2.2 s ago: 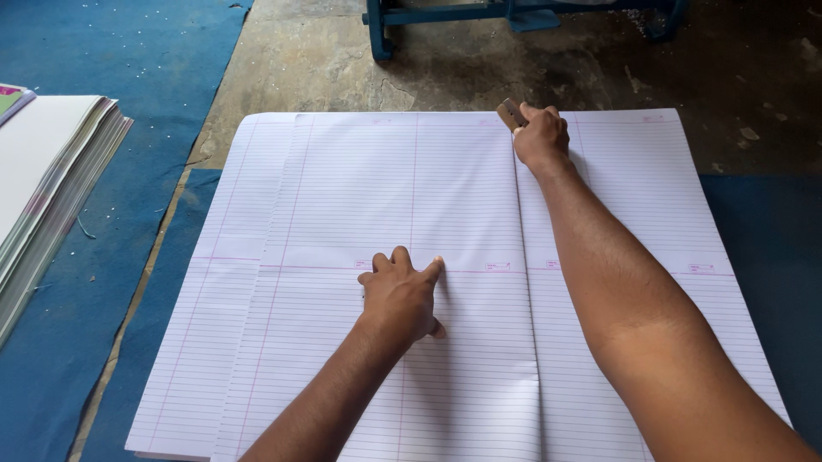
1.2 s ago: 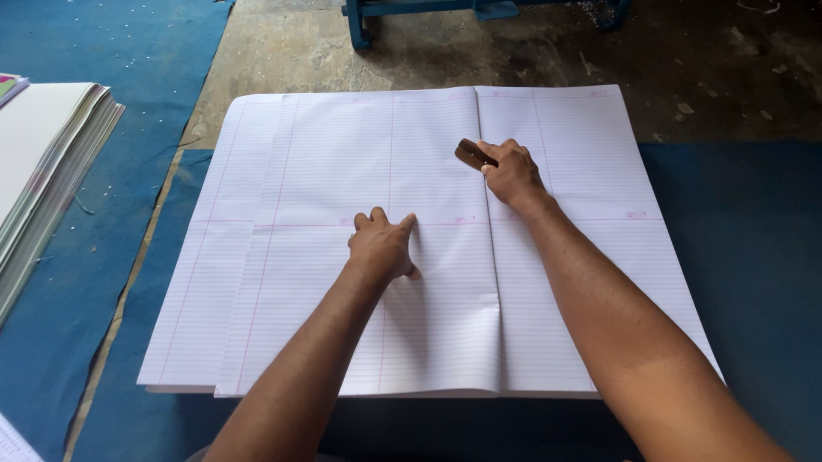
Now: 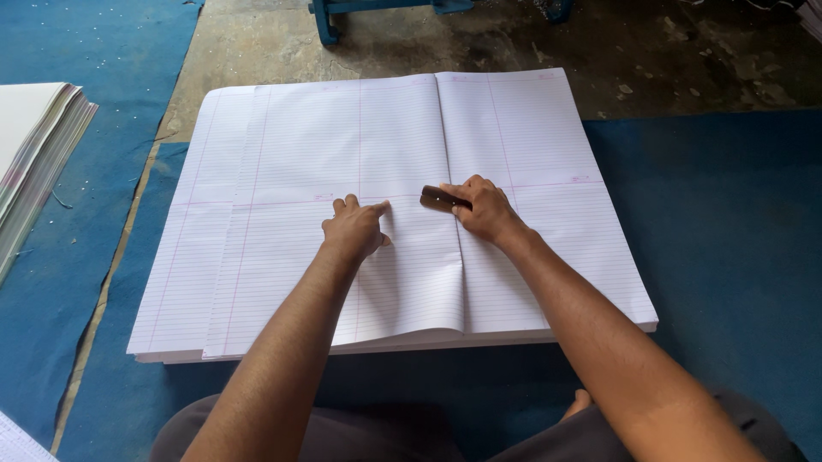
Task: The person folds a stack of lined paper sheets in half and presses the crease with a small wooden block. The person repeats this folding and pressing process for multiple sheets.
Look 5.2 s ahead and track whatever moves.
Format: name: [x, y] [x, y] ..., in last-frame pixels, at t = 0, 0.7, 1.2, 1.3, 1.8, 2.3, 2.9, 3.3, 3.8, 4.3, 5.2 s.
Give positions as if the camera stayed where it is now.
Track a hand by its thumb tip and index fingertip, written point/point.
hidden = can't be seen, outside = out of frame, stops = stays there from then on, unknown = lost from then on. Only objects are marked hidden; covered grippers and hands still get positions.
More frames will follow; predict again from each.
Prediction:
small wooden block: [447, 201] [451, 245] [457, 283] [458, 292] [465, 323] [474, 300] [569, 242] [568, 243] [576, 248] stops
folded lined paper sheets: [344, 208] [345, 209] [344, 208] [344, 208] [345, 207] [345, 205] [343, 205] [345, 204] [345, 204] [345, 205] [413, 201]
left hand: [387, 244]/[388, 205] [382, 242]/[394, 210] [388, 242]/[396, 210] [388, 243]/[395, 211] [387, 241]/[395, 211] [385, 241]/[396, 210] [385, 240]/[392, 210] [384, 241]/[380, 210] [267, 232]/[251, 223] [238, 232]/[226, 231] [316, 229]/[306, 228]
right hand: [455, 211]/[442, 188] [461, 252]/[442, 232] [471, 286]/[446, 269] [471, 295]/[446, 278] [480, 322]/[450, 308] [486, 305]/[458, 288] [567, 234]/[575, 213] [569, 237]/[577, 225] [482, 222]/[493, 209] [447, 211]/[466, 202] [504, 180]/[506, 183]

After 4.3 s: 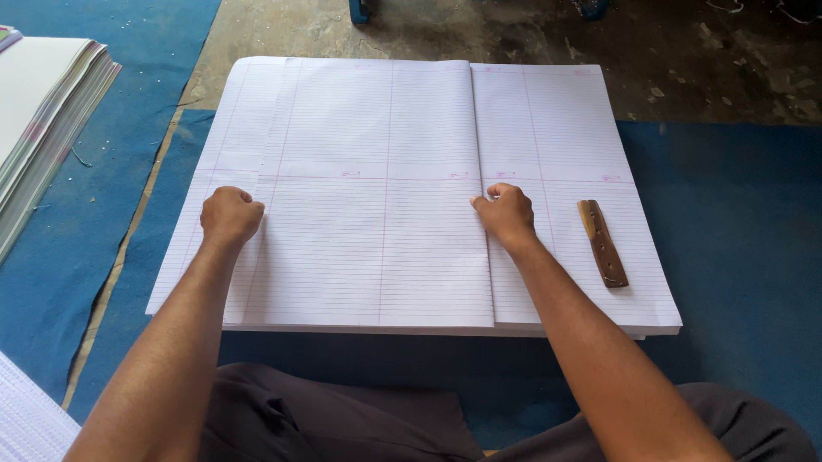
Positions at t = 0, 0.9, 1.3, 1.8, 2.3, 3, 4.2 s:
folded lined paper sheets: [370, 186] [441, 186] [425, 186] [410, 184] [404, 185] [392, 186] [396, 184]
left hand: [261, 206]/[248, 205] [339, 208]/[329, 207] [342, 209]/[332, 206] [342, 209]/[332, 205] [343, 213]/[335, 206] [362, 219]/[333, 207] [346, 215]/[338, 202]
right hand: [472, 198]/[491, 192] [536, 170]/[537, 173] [493, 169]/[492, 171] [469, 204]/[464, 172] [430, 210]/[453, 178] [418, 209]/[423, 174] [417, 201]/[433, 168]

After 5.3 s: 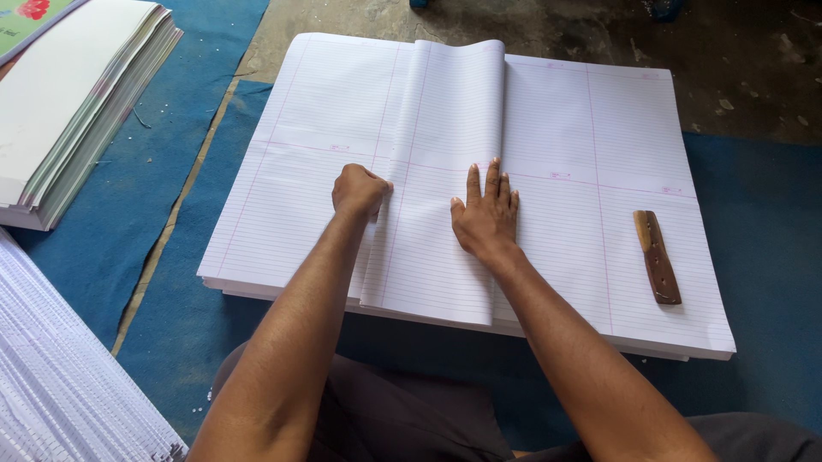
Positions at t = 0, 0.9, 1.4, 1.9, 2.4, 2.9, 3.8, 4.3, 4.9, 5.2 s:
small wooden block: [656, 257] [656, 257] [656, 257] [658, 252] [566, 183] [480, 183] [485, 182] [484, 154] [483, 121] [482, 107]
left hand: [389, 187]/[384, 194] [391, 182]/[397, 184] [414, 201]/[430, 161] [420, 204]/[434, 167] [436, 215]/[432, 164] [438, 217]/[429, 161] [435, 220]/[419, 153] [435, 217]/[418, 164] stops
right hand: [454, 199]/[476, 166] [495, 175]/[504, 156] [616, 220]/[645, 190] [642, 257]/[660, 248] [567, 208]/[566, 205] [489, 204]/[474, 174] [492, 204]/[480, 179] [493, 178]/[481, 153] [493, 153]/[486, 129] [494, 139]/[487, 116]

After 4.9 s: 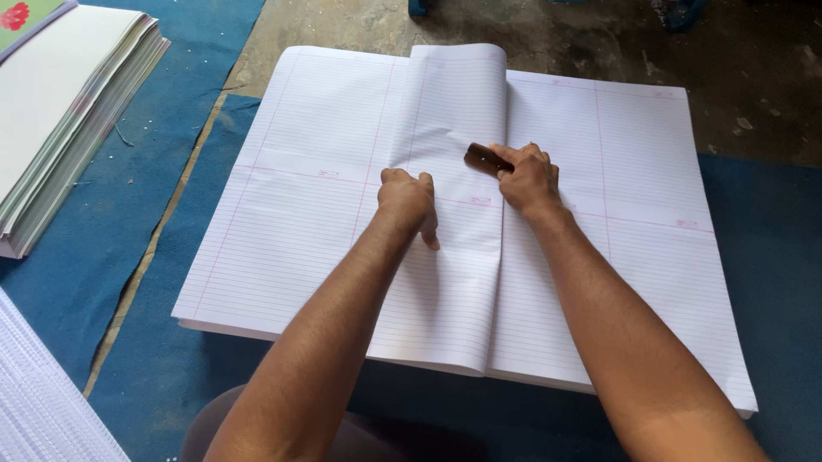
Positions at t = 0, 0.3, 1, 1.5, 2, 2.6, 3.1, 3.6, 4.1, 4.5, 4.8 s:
small wooden block: [492, 162] [490, 142] [491, 101] [488, 77] [488, 61] [487, 66] [492, 101] [499, 146] [500, 189] [499, 222] [492, 249]
left hand: [436, 251]/[419, 184] [437, 250]/[418, 185] [435, 253]/[419, 176] [431, 251]/[418, 173] [430, 249]/[417, 172] [430, 249]/[416, 172] [437, 251]/[420, 175] [438, 251]/[419, 186] [435, 251]/[422, 205] [434, 248]/[424, 212] [430, 262]/[420, 215]
right hand: [500, 177]/[493, 151] [501, 160]/[494, 135] [504, 132]/[500, 101] [504, 111]/[505, 81] [503, 94]/[509, 66] [500, 99]/[506, 71] [499, 128]/[500, 103] [502, 163]/[498, 138] [497, 197]/[491, 169] [494, 221]/[485, 192] [490, 241]/[480, 212]

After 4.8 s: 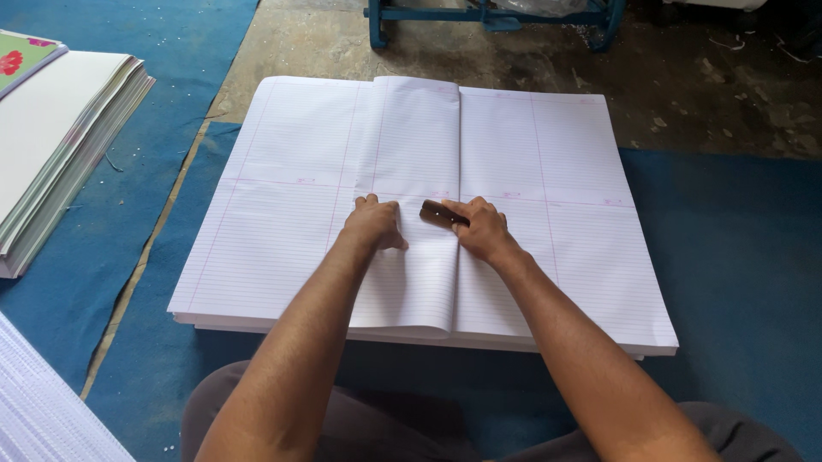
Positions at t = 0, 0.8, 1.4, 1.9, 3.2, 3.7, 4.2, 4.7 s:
small wooden block: [446, 217] [445, 266] [452, 299] [458, 322] [682, 254] [671, 289] [683, 304] [683, 304]
left hand: [405, 251]/[393, 211] [408, 263]/[393, 200] [409, 254]/[394, 216] [410, 255]/[393, 211] [412, 257]/[393, 211] [410, 257]/[393, 209] [424, 252]/[426, 242] [457, 239]/[442, 221]
right hand: [455, 228]/[445, 204] [459, 274]/[439, 252] [467, 303]/[440, 280] [469, 320]/[443, 302] [679, 249]/[682, 232] [674, 290]/[675, 278] [664, 241]/[674, 232] [591, 238]/[594, 223]

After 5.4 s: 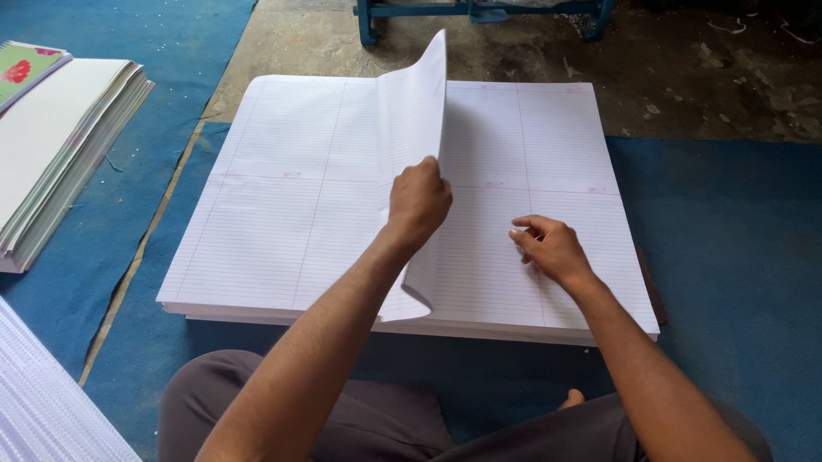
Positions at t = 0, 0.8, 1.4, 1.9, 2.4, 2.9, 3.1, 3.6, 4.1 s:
folded lined paper sheets: [414, 180] [453, 191] [426, 209] [426, 212] [404, 205] [278, 185] [187, 185] outside outside
left hand: [436, 180]/[435, 189] [429, 171]/[432, 167] [391, 232]/[379, 223] [396, 248]/[369, 229] [361, 241]/[342, 211] [231, 227]/[207, 195] [138, 239]/[108, 204] outside outside
right hand: [511, 234]/[515, 226] [506, 223]/[492, 243] [473, 254]/[478, 247] [461, 265]/[473, 240] [440, 255]/[450, 223] [333, 242]/[345, 201] [258, 247]/[270, 200] [42, 277]/[63, 222] outside

